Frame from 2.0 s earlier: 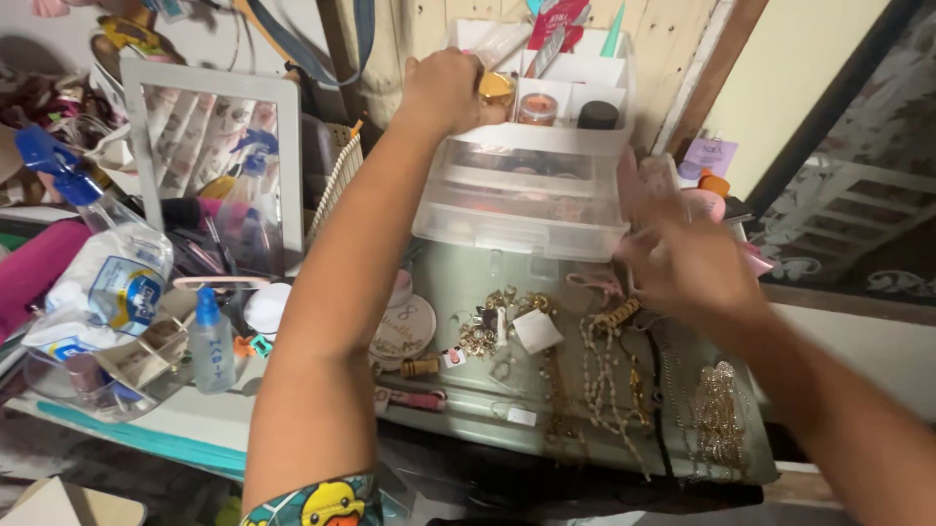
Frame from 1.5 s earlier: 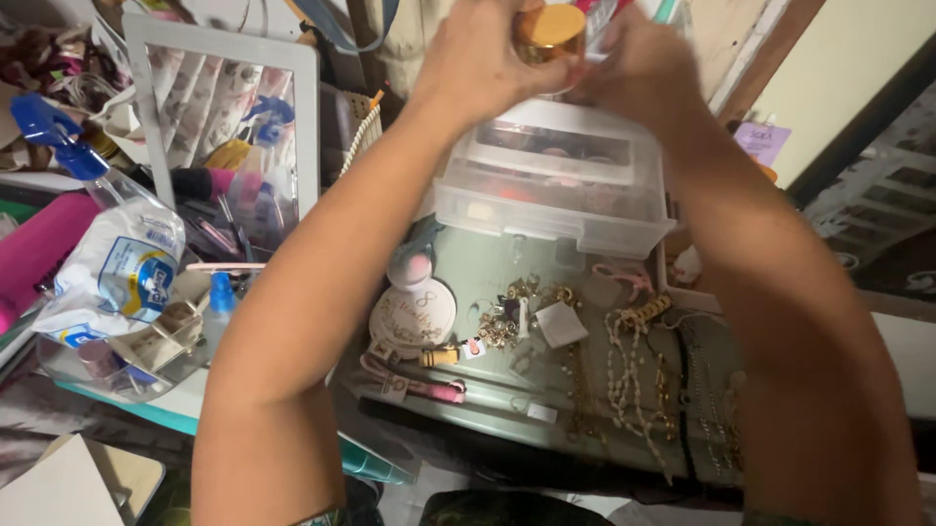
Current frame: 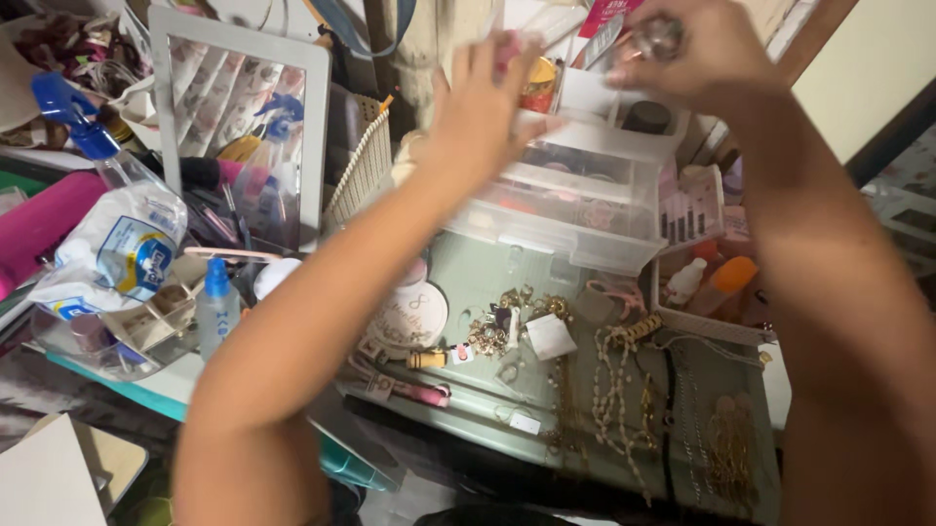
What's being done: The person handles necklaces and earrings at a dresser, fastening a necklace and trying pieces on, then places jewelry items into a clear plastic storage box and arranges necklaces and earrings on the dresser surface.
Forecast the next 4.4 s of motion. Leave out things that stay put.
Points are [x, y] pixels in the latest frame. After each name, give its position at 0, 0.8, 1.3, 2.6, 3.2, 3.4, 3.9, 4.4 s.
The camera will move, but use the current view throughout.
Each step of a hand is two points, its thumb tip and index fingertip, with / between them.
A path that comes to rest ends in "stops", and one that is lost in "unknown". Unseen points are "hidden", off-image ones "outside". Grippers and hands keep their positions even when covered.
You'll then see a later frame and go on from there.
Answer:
small clear cosmetic jar: [657, 38] [590, 111] stops
slim pink bottle: [506, 56] [506, 56] [506, 56] [506, 56] [507, 38] [507, 33] [508, 21] [507, 28]
small silver and orange packet: [601, 41] [595, 48] hidden hidden [616, 19] stops
left hand: [555, 136]/[538, 58] outside/[582, 474] [539, 501]/[558, 459] [475, 265]/[470, 252] [516, 43]/[483, 40] [507, 37]/[494, 27] outside outside
right hand: [610, 84]/[630, 32] [624, 29]/[640, 45] unknown

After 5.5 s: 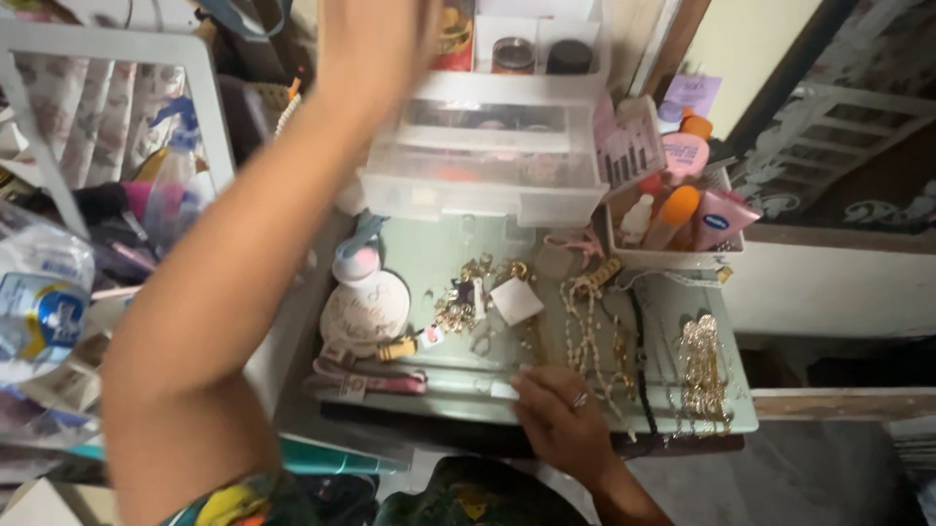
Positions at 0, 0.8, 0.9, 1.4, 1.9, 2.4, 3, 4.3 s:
white square card: [515, 301] [516, 309] [516, 310] [516, 317] [500, 205] [496, 235] [464, 245] hidden
clear plastic organizer drawer: [480, 213] [480, 213] [480, 213] [480, 213] [480, 213] [495, 223] [479, 234] [473, 225]
right hand: [516, 405]/[518, 383] [525, 422]/[524, 406] [531, 415]/[532, 402] [536, 407]/[539, 390] [533, 410]/[536, 392] [538, 415]/[541, 391] [570, 240]/[541, 194] [555, 148]/[562, 143]

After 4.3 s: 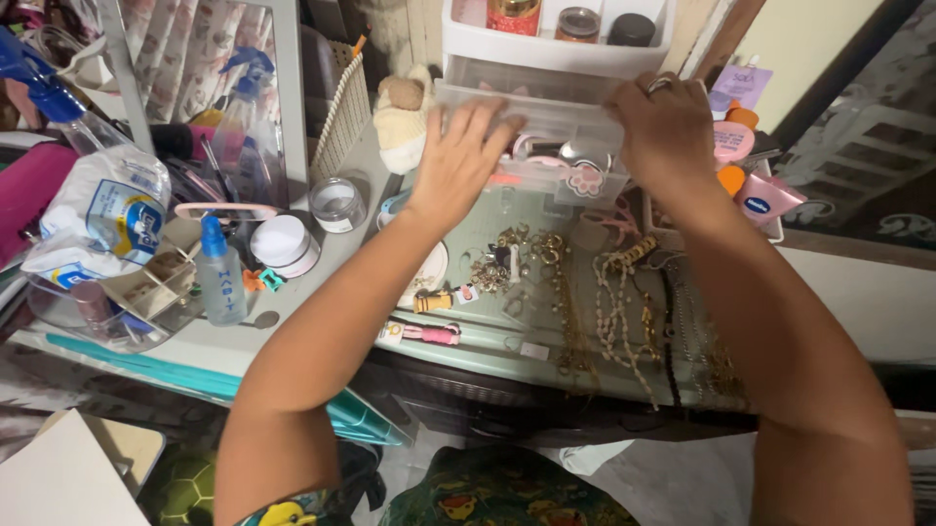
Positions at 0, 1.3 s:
left hand: [485, 156]/[515, 123] [472, 293]/[467, 274]
right hand: [610, 110]/[617, 106] [516, 428]/[515, 407]

